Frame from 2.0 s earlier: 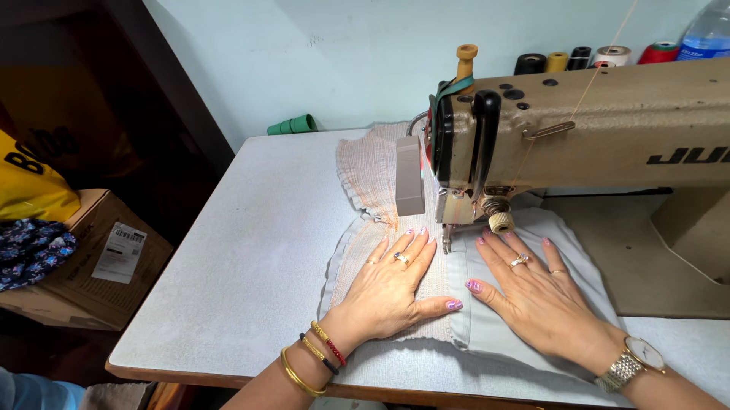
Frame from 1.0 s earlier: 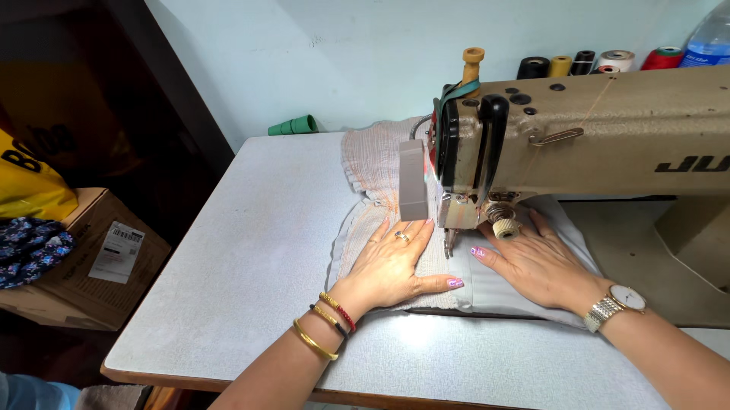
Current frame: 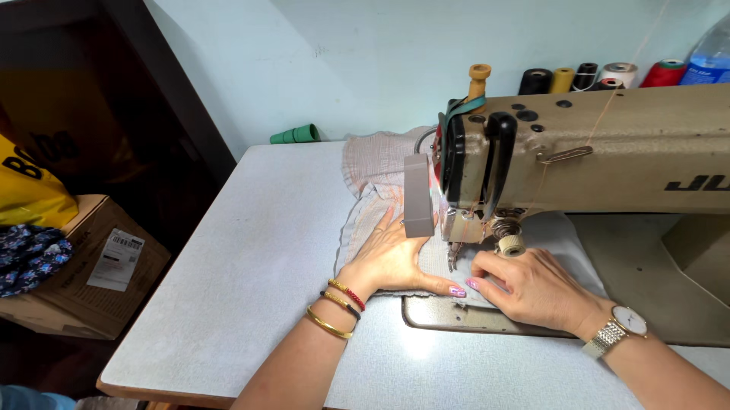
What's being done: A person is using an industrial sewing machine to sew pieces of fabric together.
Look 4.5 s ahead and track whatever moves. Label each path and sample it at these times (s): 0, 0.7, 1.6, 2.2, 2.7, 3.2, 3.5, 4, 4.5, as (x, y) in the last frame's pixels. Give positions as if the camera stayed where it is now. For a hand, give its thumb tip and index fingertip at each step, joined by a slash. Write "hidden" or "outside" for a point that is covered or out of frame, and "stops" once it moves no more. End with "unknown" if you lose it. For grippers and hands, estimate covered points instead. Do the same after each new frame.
light grey garment with smocked panel: (451, 219) (453, 218) (438, 201) (349, 242) (380, 347) (452, 359) (472, 366) (471, 361) (468, 355)
left hand: (474, 296)/(443, 211) (471, 288)/(441, 202) (407, 211)/(402, 172) (407, 282)/(358, 285) outside (476, 367)/(454, 288) (509, 370)/(465, 293) (507, 362)/(447, 280) (492, 346)/(439, 269)
right hand: (475, 283)/(482, 282) (481, 269)/(486, 262) (483, 256)/(484, 244) (469, 270)/(478, 269) (485, 300)/(495, 270) (515, 278)/(522, 253) (520, 268)/(527, 252) (516, 264)/(521, 235) (518, 256)/(517, 225)

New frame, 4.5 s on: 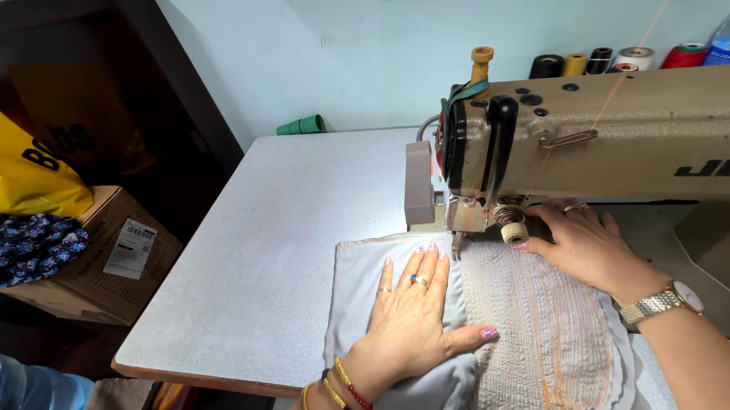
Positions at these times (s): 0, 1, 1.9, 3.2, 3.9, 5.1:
light grey garment with smocked panel: (471, 342) (470, 348) (471, 325) (466, 309) (469, 311) (465, 286)
left hand: (494, 332)/(442, 256) (443, 291)/(443, 253) (434, 255)/(441, 225) (454, 265)/(453, 239) (448, 293)/(445, 248) (441, 245)/(434, 238)
right hand: (524, 244)/(523, 213) (504, 308)/(502, 258) (503, 275)/(499, 231) (492, 267)/(495, 238) (493, 291)/(491, 248) (489, 250)/(485, 228)

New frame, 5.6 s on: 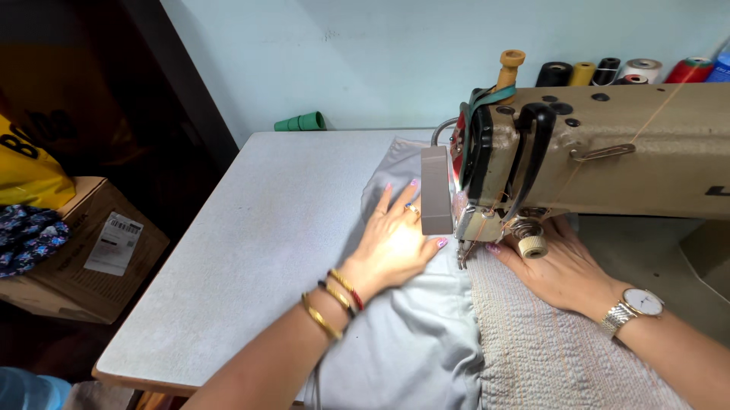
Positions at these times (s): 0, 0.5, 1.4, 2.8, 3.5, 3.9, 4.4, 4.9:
light grey garment with smocked panel: (473, 294) (474, 304) (470, 290) (469, 270) (469, 271) (467, 256) (466, 243) (463, 231)
left hand: (441, 242)/(441, 190) (461, 312)/(450, 263) (453, 288)/(447, 239) (460, 279)/(457, 251) (448, 305)/(449, 262) (446, 293)/(447, 251) (442, 278)/(447, 238) (440, 262)/(450, 236)
right hand: (496, 252)/(496, 239) (494, 318)/(493, 267) (498, 294)/(493, 245) (489, 270)/(491, 250) (491, 307)/(484, 259) (488, 292)/(482, 248) (488, 280)/(484, 244) (488, 263)/(489, 255)

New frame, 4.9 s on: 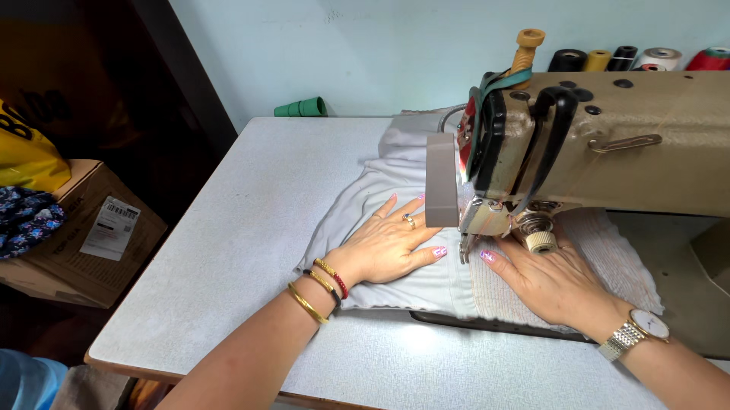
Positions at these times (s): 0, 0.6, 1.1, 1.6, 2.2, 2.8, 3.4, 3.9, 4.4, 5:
light grey garment with smocked panel: (465, 223) (455, 209) (446, 201) (445, 194) (444, 188) (414, 190) (306, 271) (319, 254) (339, 237) (329, 253)
left hand: (440, 255)/(451, 227) (439, 233)/(452, 197) (447, 216)/(452, 195) (444, 205)/(451, 187) (439, 197)/(435, 172) (410, 187)/(395, 164) (376, 334)/(354, 369) (356, 250)/(357, 219) (416, 211)/(406, 192) (384, 230)/(353, 208)
right hand: (490, 256)/(491, 248) (491, 247)/(475, 226) (484, 222)/(475, 202) (489, 217)/(486, 205) (497, 219)/(498, 216) (514, 232)/(526, 240) (445, 372)/(458, 358) (414, 373)/(410, 354) (411, 349)/(408, 352) (456, 355)/(449, 345)

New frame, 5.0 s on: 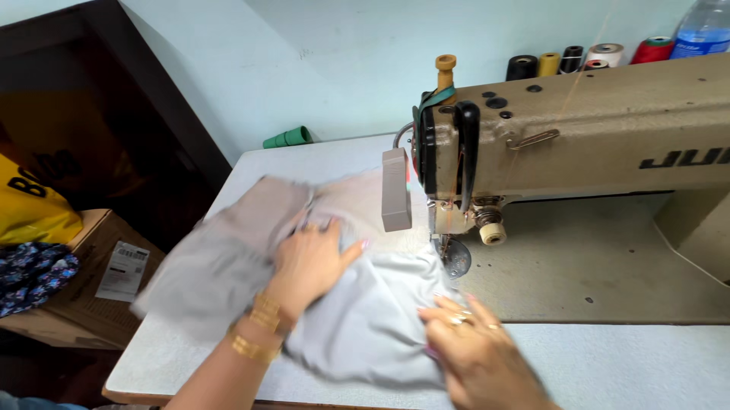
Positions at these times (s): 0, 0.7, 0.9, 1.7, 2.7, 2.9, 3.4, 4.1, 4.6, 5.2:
light grey garment with smocked panel: (314, 268) (433, 343) (441, 339) (449, 335) (448, 339) (447, 337) (444, 343) (445, 321) (443, 310) (444, 310)
left hand: (364, 242)/(335, 225) (431, 320)/(431, 280) (439, 321)/(437, 276) (449, 327)/(445, 281) (452, 313)/(427, 260) (450, 308)/(426, 256) (451, 330)/(426, 267) (448, 297)/(423, 243) (444, 270)/(429, 222) (444, 288)/(428, 243)
right hand: (436, 349)/(430, 340) (570, 302)/(556, 305) (593, 300)/(585, 313) (473, 308)/(470, 258) (475, 291)/(473, 248) (470, 291)/(467, 249) (477, 336)/(478, 279) (487, 300)/(479, 252) (483, 271)/(477, 235) (458, 299)/(462, 250)

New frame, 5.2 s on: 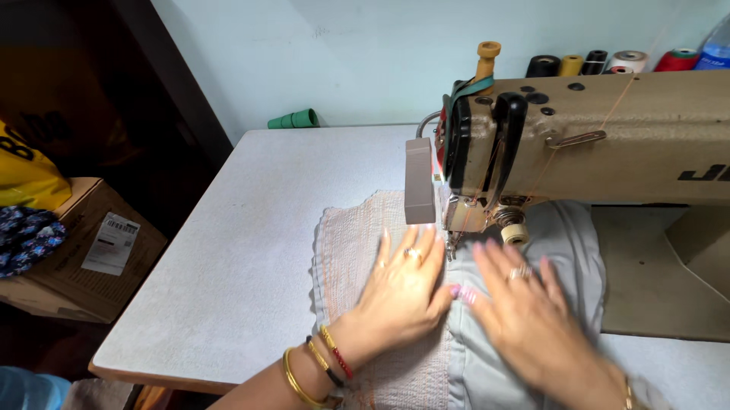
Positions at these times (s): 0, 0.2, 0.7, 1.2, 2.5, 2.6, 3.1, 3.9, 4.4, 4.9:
light grey garment with smocked panel: (453, 307) (452, 310) (450, 305) (452, 297) (452, 293) (453, 292) (453, 286) (454, 271) stops
left hand: (457, 286)/(441, 238) (456, 307)/(438, 253) (458, 302)/(435, 246) (457, 283)/(434, 230) (454, 307)/(430, 251) (457, 313)/(431, 252) (460, 306)/(429, 239) (457, 263)/(427, 213) (455, 273)/(438, 213) (462, 316)/(440, 257)
right hand: (468, 297)/(474, 248) (472, 323)/(469, 272) (474, 315)/(472, 263) (479, 289)/(472, 246) (466, 307)/(478, 254) (470, 307)/(478, 255) (478, 286)/(477, 244) (456, 233)/(469, 228) (474, 250)/(480, 247) (476, 312)/(479, 261)

